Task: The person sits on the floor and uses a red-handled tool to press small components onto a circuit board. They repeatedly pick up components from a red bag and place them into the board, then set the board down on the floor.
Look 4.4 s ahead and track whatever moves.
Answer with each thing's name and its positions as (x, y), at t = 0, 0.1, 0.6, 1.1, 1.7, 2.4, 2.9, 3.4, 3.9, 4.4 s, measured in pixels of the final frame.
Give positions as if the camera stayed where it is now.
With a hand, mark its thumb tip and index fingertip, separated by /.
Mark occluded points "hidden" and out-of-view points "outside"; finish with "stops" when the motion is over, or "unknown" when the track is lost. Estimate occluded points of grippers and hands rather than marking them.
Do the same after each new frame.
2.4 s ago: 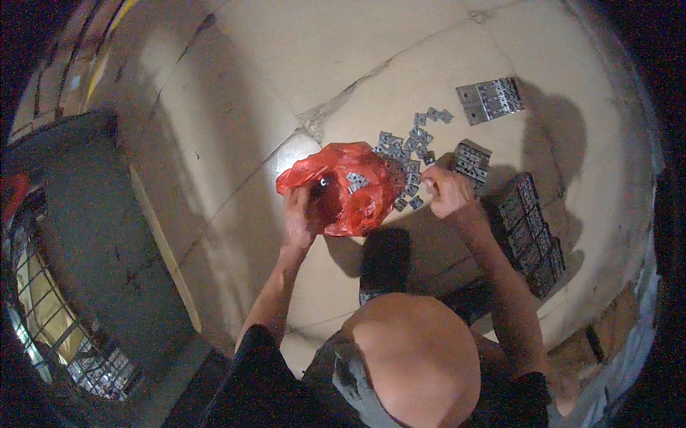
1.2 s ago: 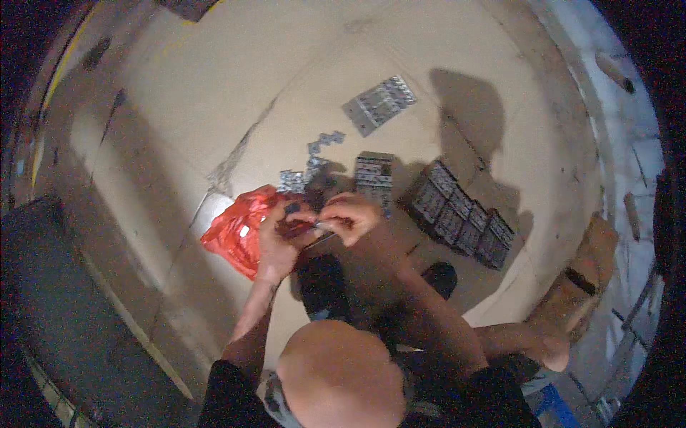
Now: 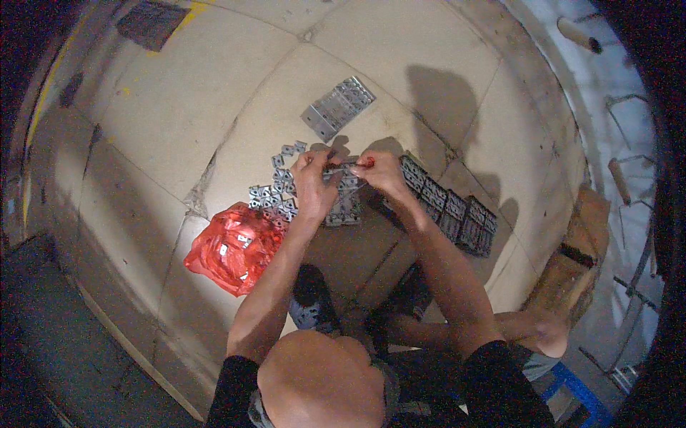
red-handled T-wrench: (362, 165) (364, 164) (391, 142) (387, 142) (363, 162) (369, 150) (366, 150) (363, 146) (364, 163) (360, 160)
left hand: (335, 174)/(331, 152) (338, 174)/(335, 154) (346, 176)/(341, 155) (346, 177)/(339, 156) (346, 178)/(337, 153) (356, 219)/(368, 192) (357, 215)/(366, 188) (355, 218)/(366, 189) (353, 220)/(368, 197) (347, 229)/(362, 202)
right hand: (350, 171)/(358, 166) (349, 170)/(357, 167) (380, 147)/(388, 133) (377, 146)/(383, 130) (355, 168)/(350, 157) (355, 161)/(353, 153) (347, 164)/(350, 158) (376, 155)/(374, 131) (370, 169)/(371, 155) (351, 178)/(356, 175)

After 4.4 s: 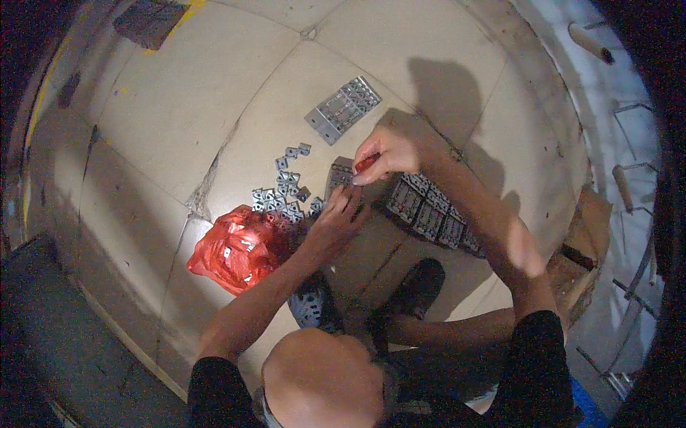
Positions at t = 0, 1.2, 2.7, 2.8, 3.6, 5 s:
red-handled T-wrench: (366, 165) (405, 124) (283, 169) (281, 168) (260, 289) hidden
red plastic bag of parts: (240, 249) (240, 249) (244, 249) (244, 250) (239, 248) (186, 226)
tall stack of metal plates: (342, 186) (364, 177) (380, 168) stops
left hand: (351, 231)/(366, 204) (377, 209)/(388, 189) (247, 278)/(236, 274) (245, 278)/(234, 274) (222, 260)/(210, 251) (199, 237)/(177, 227)
right hand: (357, 183)/(361, 180) (383, 131)/(387, 129) (285, 165)/(285, 155) (281, 166)/(283, 156) (233, 266)/(229, 253) (312, 232)/(329, 190)

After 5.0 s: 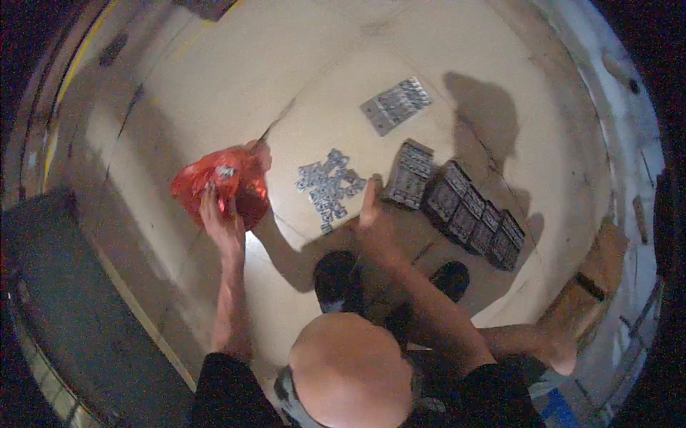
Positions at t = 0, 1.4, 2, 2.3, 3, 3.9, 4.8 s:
red-handled T-wrench: hidden hidden hidden hidden (371, 179) (400, 174) (360, 185)
flat metal plate assembly: (396, 106) (396, 106) (396, 106) (401, 104) (350, 210) (359, 212) (357, 210)
left hand: (233, 201)/(213, 186) (334, 189)/(345, 158) (363, 156)/(364, 118) (402, 129)/(384, 79) (368, 216)/(334, 192) (341, 206)/(337, 200) (372, 222)/(344, 198)
right hand: (345, 219)/(369, 181) (397, 185)/(398, 175) (394, 184)/(396, 176) (393, 186)/(393, 190) (375, 189)/(371, 176) (391, 178)/(394, 163) (363, 189)/(355, 173)

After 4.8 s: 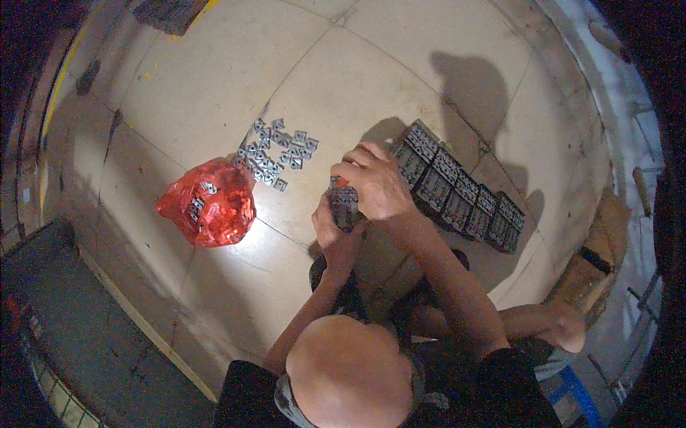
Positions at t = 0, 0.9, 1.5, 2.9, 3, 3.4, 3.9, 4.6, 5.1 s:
red-handled T-wrench: (342, 182) (335, 180) (368, 175) (365, 175) (370, 178) (377, 186) (361, 230) (360, 170) (375, 170)
flat metal plate assembly: (344, 204) (337, 217) (344, 198) (361, 206) (362, 206) (364, 208) (368, 196) (358, 206) (358, 206)
small grooved metal clamp: hidden hidden hidden hidden hidden hidden hidden (327, 170) (294, 220)
left hand: (361, 215)/(330, 194) (362, 219)/(324, 195) (360, 215)/(327, 188) (348, 197)/(344, 175) (349, 197)/(347, 175) (351, 194)/(349, 173) (353, 200)/(354, 176) (312, 181)/(306, 164) (209, 200)/(197, 193)
right hand: (346, 186)/(335, 170) (336, 198)/(329, 181) (349, 182)/(353, 171) (356, 184)/(357, 180) (358, 185)/(361, 180) (358, 191)/(361, 187) (342, 224)/(346, 208) (334, 172)/(327, 175) (342, 183)/(335, 188)

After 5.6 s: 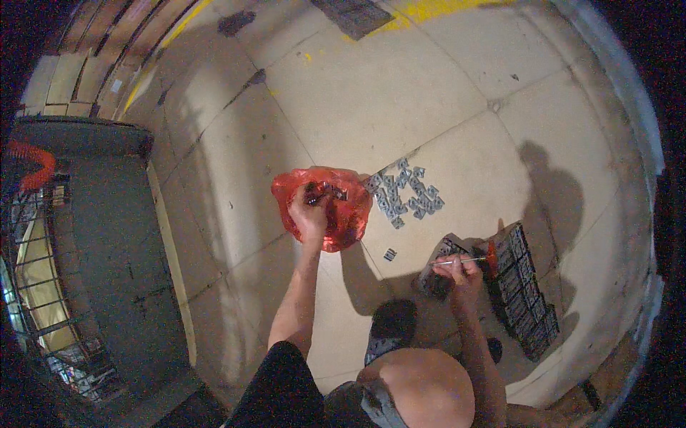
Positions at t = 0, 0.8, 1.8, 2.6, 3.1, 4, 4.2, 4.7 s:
red-handled T-wrench: (485, 257) (487, 257) (523, 264) (484, 259) (490, 259) (479, 251) (484, 258) (497, 264)
flat metal plate assembly: (442, 267) (442, 267) (442, 267) (445, 271) (446, 275) (450, 278) (456, 279) (460, 293)
small square metal clamp: (313, 198) (390, 218) (476, 256) (458, 253) (456, 254) hidden hidden hidden
left hand: (323, 196)/(316, 186) (382, 217)/(373, 198) (460, 253)/(478, 244) (460, 264)/(454, 234) (461, 269)/(451, 239) (453, 271)/(442, 243) (453, 271)/(454, 242) (468, 264)/(481, 238)
right hand: (455, 256)/(445, 260) (459, 257)/(449, 261) (494, 262)/(487, 263) (472, 260)/(473, 257) (475, 261)/(476, 257) (471, 257)/(474, 251) (475, 261)/(475, 254) (481, 264)/(479, 257)

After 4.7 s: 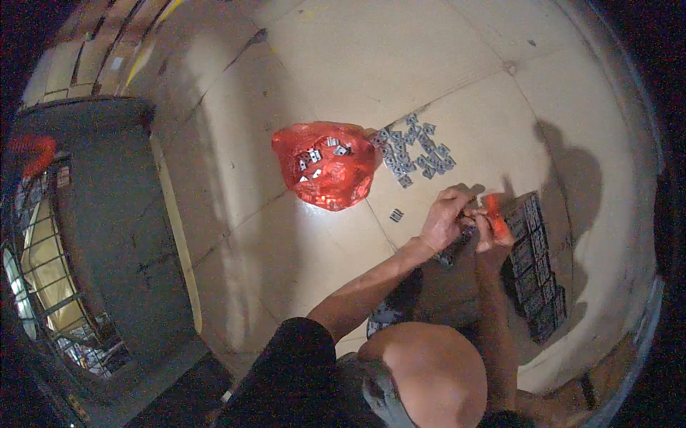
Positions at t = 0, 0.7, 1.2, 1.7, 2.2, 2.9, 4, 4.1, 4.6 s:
red-handled T-wrench: (494, 216) (456, 267) (479, 242) (426, 280) (447, 254) (461, 246) (466, 242) (466, 241) (478, 229)
flat metal plate assembly: (456, 241) (456, 233) (455, 224) stops
small square metal clamp: hidden hidden (447, 213) (394, 227) (384, 225) hidden hidden hidden hidden
small square metal clamp: hidden hidden hidden hidden hidden hidden (322, 176) (321, 175) (394, 212)
left hand: (466, 216)/(477, 190) (467, 229)/(482, 210) (442, 215)/(443, 195) (400, 235)/(395, 214) (389, 238)/(386, 214) (362, 210)/(358, 185) (333, 173)/(331, 162) (329, 174)/(325, 164) (388, 214)/(387, 200)
right hand: (478, 215)/(476, 208) (448, 254)/(457, 241) (456, 225)/(454, 216) (412, 240)/(404, 233) (406, 237)/(403, 235) (420, 242)/(418, 238) (422, 241)/(421, 237) (422, 241)/(421, 236) (431, 230)/(429, 226)

